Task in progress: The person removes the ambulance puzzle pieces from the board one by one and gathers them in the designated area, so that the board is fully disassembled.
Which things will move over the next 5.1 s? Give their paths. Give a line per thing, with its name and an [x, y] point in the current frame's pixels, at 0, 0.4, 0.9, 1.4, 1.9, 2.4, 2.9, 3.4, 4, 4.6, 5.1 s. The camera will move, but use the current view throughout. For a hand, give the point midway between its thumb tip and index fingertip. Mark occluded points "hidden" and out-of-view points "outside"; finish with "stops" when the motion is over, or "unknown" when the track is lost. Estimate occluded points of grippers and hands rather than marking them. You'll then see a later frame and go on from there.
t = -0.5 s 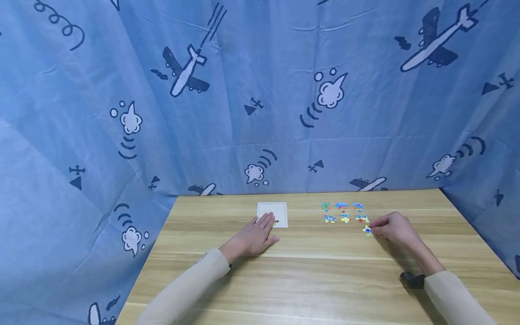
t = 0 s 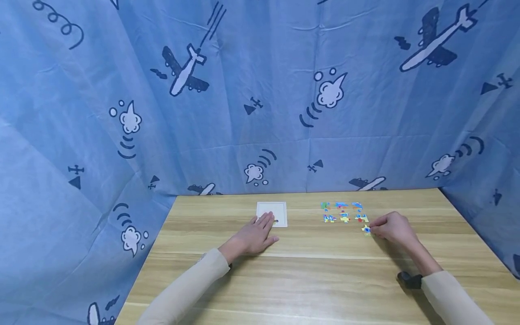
yellow and blue edge puzzle piece: [275, 221] [275, 221] [275, 221] [275, 221] [275, 221] [271, 221] [272, 220] [274, 217] [302, 207] [335, 215] [350, 229]
left hand: [285, 226] [285, 226] [278, 223] [274, 226] [274, 227] unknown
right hand: [379, 230] [373, 220] [320, 201] [289, 209] [281, 221] [281, 221] [282, 221] [284, 217] [315, 206] [349, 213] [361, 225]

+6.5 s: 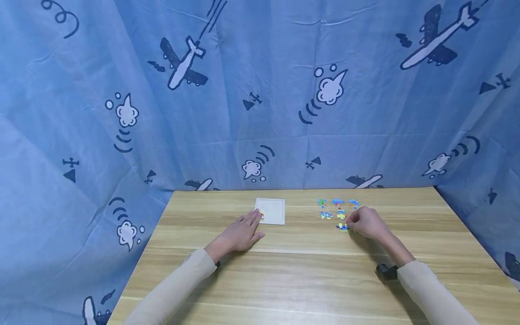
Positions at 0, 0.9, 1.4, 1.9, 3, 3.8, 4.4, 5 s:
yellow and purple corner puzzle piece: [262, 216] [262, 216] [262, 216] [262, 216] [261, 215] [261, 213] [276, 210] [290, 209]
left hand: [271, 223] [270, 221] [267, 212] [268, 213] unknown
right hand: [357, 227] [322, 200] [281, 210] [272, 214] [270, 214] [272, 210] [286, 205] [300, 204]

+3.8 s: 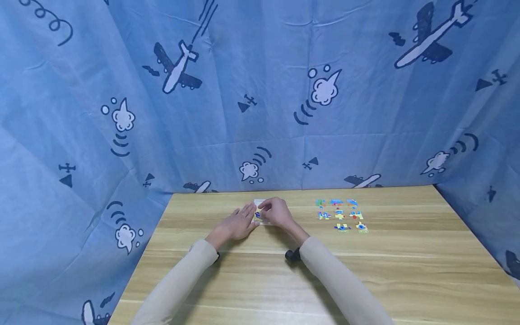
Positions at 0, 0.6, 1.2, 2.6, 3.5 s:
yellow and purple corner puzzle piece: [258, 214] [273, 211] [287, 210] [323, 224] [325, 226]
right hand: [270, 211] [283, 206] [297, 205] [335, 221] [334, 223]

